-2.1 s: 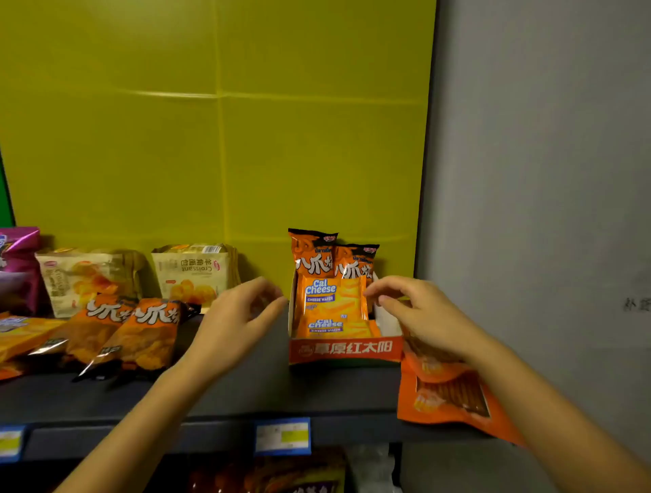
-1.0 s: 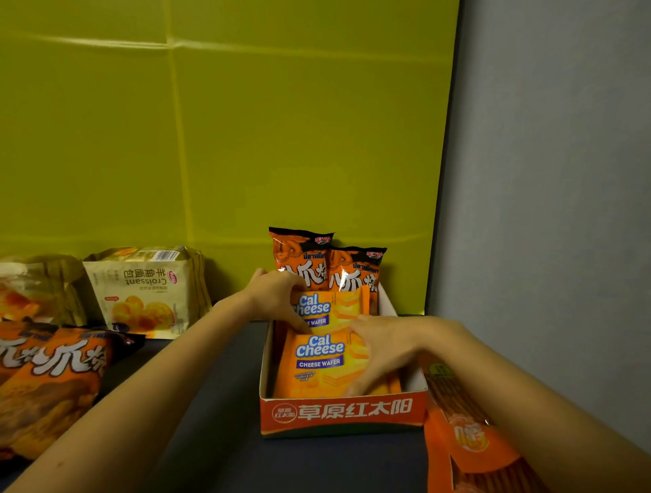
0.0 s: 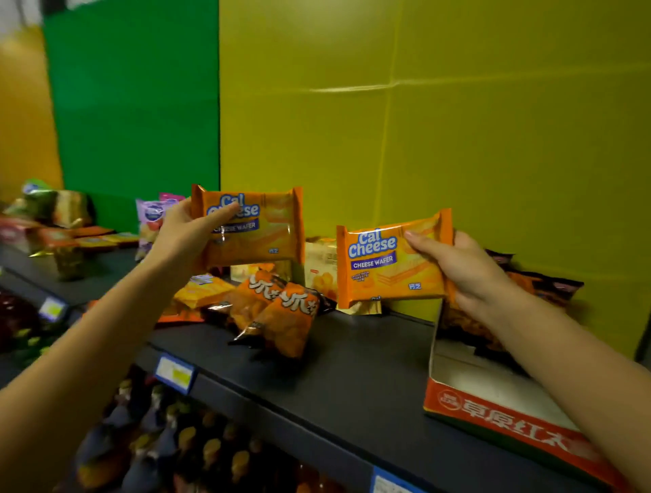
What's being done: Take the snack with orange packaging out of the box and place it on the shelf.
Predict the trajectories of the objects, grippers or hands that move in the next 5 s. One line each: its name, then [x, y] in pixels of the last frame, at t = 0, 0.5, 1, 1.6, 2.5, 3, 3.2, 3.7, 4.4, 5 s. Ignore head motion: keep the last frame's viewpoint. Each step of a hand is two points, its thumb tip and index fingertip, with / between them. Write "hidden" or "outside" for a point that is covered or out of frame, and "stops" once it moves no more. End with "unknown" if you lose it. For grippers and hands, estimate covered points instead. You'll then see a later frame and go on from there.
orange Cal Cheese wafer pack: [247, 228] outside outside outside [30, 202] [81, 227] [80, 233] [90, 239] [66, 231] [66, 231]
orange Cal Cheese wafer pack: [395, 261] [170, 254] [70, 227] [78, 195] [104, 195] [121, 207] [124, 218] [120, 230] [47, 215] [47, 215]
red biscuit box: [41, 244] [41, 244] [41, 244] [41, 244] [41, 244] [41, 244] [41, 244] [41, 244] [41, 244] [27, 244]
left hand: [238, 201]/[236, 203] outside outside outside [46, 194]/[43, 195] [83, 220]/[88, 228] [86, 229]/[78, 232] [88, 232]/[95, 235] outside/[15, 221] outside/[29, 218]
right hand: [401, 235]/[402, 234] [161, 227]/[176, 228] [58, 204]/[74, 207] [63, 178]/[86, 183] [109, 186]/[116, 185] [123, 198]/[135, 202] [125, 207]/[135, 214] [120, 231]/[127, 233] [1, 203]/[54, 219] outside/[66, 236]

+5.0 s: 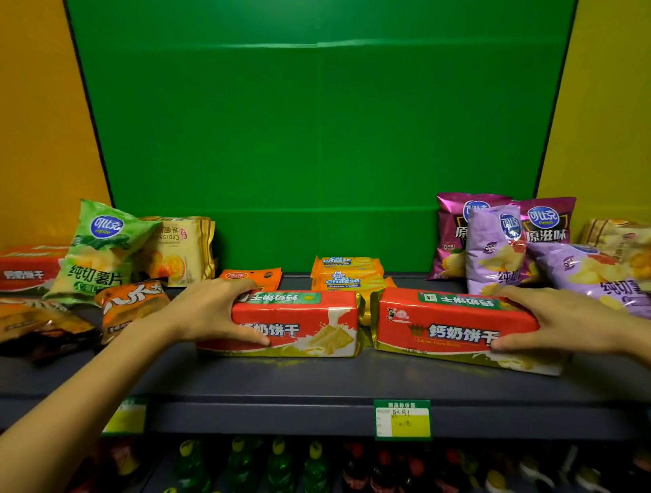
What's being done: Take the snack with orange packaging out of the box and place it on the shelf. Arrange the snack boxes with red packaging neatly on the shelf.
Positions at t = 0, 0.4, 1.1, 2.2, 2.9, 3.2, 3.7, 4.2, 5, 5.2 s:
red biscuit box: [280, 323] [287, 293] outside outside outside outside outside [8, 309] stops
red biscuit box: [468, 329] [484, 299] [297, 295] outside [1, 272] [16, 280] [23, 271] stops
orange and black snack bag: [41, 325] [41, 325] [41, 325] [41, 325] [41, 325] [41, 325] [41, 325] [40, 327] [38, 291] [14, 274]
left hand: [269, 343]/[269, 282] [281, 319]/[253, 263] outside outside outside outside outside outside outside outside
right hand: [507, 347]/[475, 293] [531, 323]/[495, 261] [309, 324]/[313, 269] outside outside/[16, 243] outside/[28, 258] outside/[21, 287] outside/[62, 292] outside/[38, 260] outside/[23, 250]

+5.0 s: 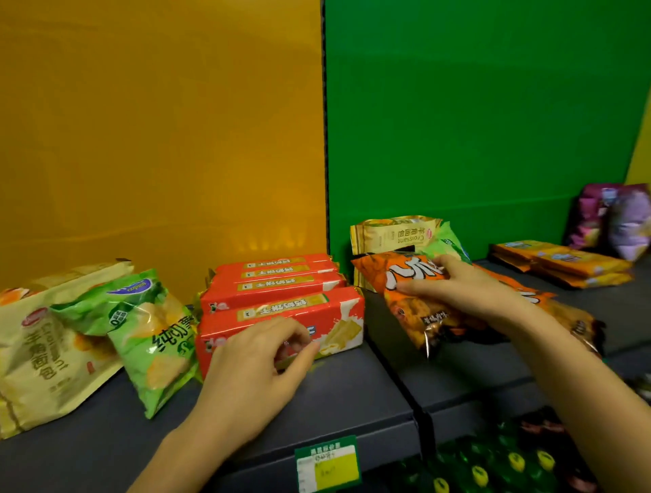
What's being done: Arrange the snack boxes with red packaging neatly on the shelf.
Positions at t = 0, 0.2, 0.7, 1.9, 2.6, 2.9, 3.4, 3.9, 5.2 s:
orange and black snack bag: [412, 295] [463, 273] outside outside outside outside outside outside outside
orange and black snack bag: [554, 315] [554, 315] [554, 315] outside outside outside outside outside outside
left hand: [322, 345]/[313, 347] [419, 351]/[409, 354] [559, 328]/[503, 322] outside outside outside outside outside outside
right hand: [395, 282]/[417, 263] [455, 263]/[462, 249] outside outside outside outside outside outside outside

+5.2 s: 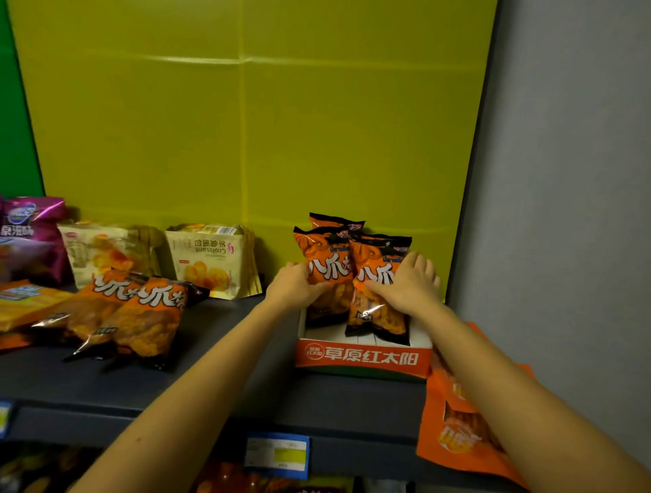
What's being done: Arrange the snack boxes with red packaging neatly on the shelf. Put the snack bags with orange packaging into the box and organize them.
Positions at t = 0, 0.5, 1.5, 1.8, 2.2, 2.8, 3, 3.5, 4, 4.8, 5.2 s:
orange and black snack bag: [379, 288] [365, 281] [365, 281] [365, 281] [365, 281] [365, 281] [365, 281] [365, 281] [365, 281] hidden hidden
orange and black snack bag: [328, 274] [318, 249] [318, 249] [318, 249] [318, 249] [318, 249] [318, 249] [318, 249] [318, 249] hidden hidden
orange and black snack bag: [94, 310] [94, 310] [127, 273] [190, 210] [333, 254] [331, 288] [330, 288] [331, 289] [346, 256] stops
orange and black snack bag: [148, 320] [148, 320] [169, 285] [289, 226] [447, 222] [391, 295] [389, 294] [391, 296] [374, 298] hidden hidden
orange Cal Cheese wafer pack: [25, 302] [25, 302] [25, 302] [25, 302] [25, 302] [25, 302] [25, 302] [25, 302] [25, 302] [25, 302] [56, 300]
left hand: [332, 280]/[315, 266] [136, 269]/[127, 267] [128, 268]/[128, 254] [182, 207]/[177, 182] [338, 248]/[313, 222] [348, 282]/[316, 251] [342, 280]/[323, 259] [336, 273]/[317, 269] [88, 282]/[90, 285] outside outside
right hand: [365, 279]/[414, 246] [212, 281]/[233, 268] [143, 283]/[176, 274] [262, 225]/[295, 217] [420, 225]/[436, 210] [372, 297]/[414, 265] [366, 301]/[409, 271] [377, 270]/[443, 248] [260, 265]/[268, 252] outside/[69, 279] [26, 297]/[81, 283]

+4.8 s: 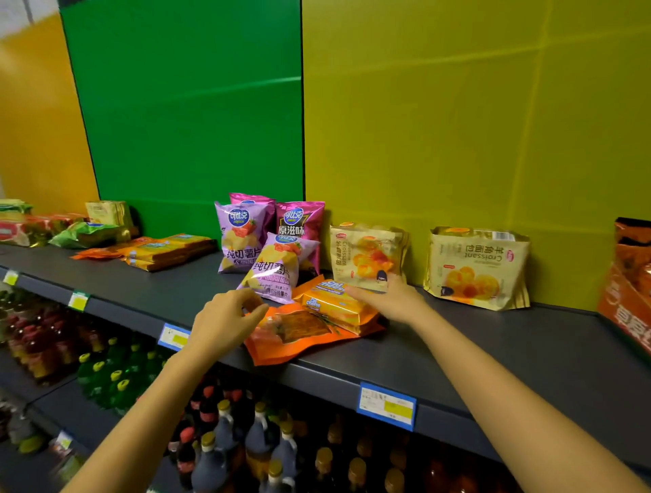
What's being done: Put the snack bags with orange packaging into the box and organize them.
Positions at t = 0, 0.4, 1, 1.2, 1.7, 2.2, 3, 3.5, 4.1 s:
orange Cal Cheese wafer pack: [341, 302] [352, 295] [428, 303] [444, 307] [440, 283] [432, 272] [230, 241] [171, 231] [185, 217]
orange Cal Cheese wafer pack: [344, 322] [344, 322] [353, 301] [358, 304] [361, 310] [360, 305] [107, 281] [59, 259] [133, 238]
left hand: [268, 301]/[265, 304] [289, 283]/[287, 288] [354, 297]/[327, 299] [361, 302]/[339, 298] [350, 300]/[336, 295] [348, 284]/[344, 289] [84, 265]/[70, 264] [38, 245]/[37, 248] [123, 225]/[123, 229]
right hand: [341, 286]/[372, 278] [347, 292]/[365, 281] [441, 291]/[447, 291] [458, 292]/[463, 291] [453, 270]/[461, 267] [444, 261]/[448, 257] [243, 235]/[241, 234] [174, 226]/[183, 221] [186, 212]/[197, 212]

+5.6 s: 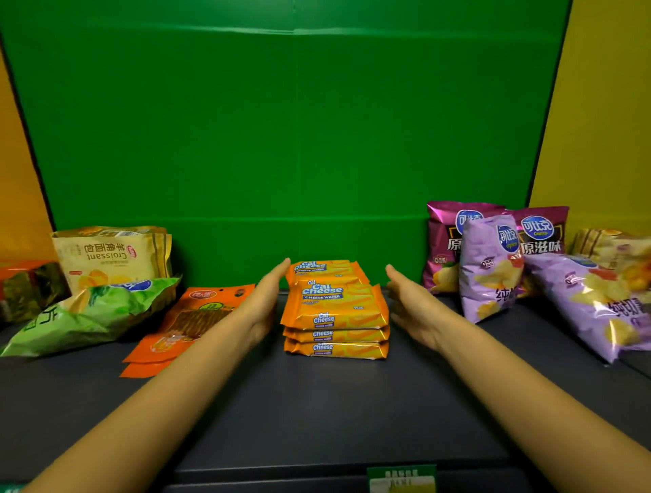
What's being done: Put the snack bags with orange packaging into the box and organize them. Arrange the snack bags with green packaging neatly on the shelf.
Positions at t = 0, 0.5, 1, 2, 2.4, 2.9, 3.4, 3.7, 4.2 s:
orange Cal Cheese wafer pack: [335, 306] [333, 306] [336, 306] [309, 297] stops
green potato chip bag: [94, 316] [94, 316] [94, 316] [94, 316] [109, 305] [89, 283] outside outside [73, 407]
left hand: [296, 263]/[312, 287] [311, 275]/[319, 280] [306, 265]/[309, 278] outside outside outside outside outside outside
right hand: [380, 262]/[368, 277] [366, 263]/[345, 280] [364, 266]/[351, 280] [42, 300]/[142, 297] [57, 278]/[146, 287] [42, 264]/[102, 245] outside outside [16, 368]/[139, 318]

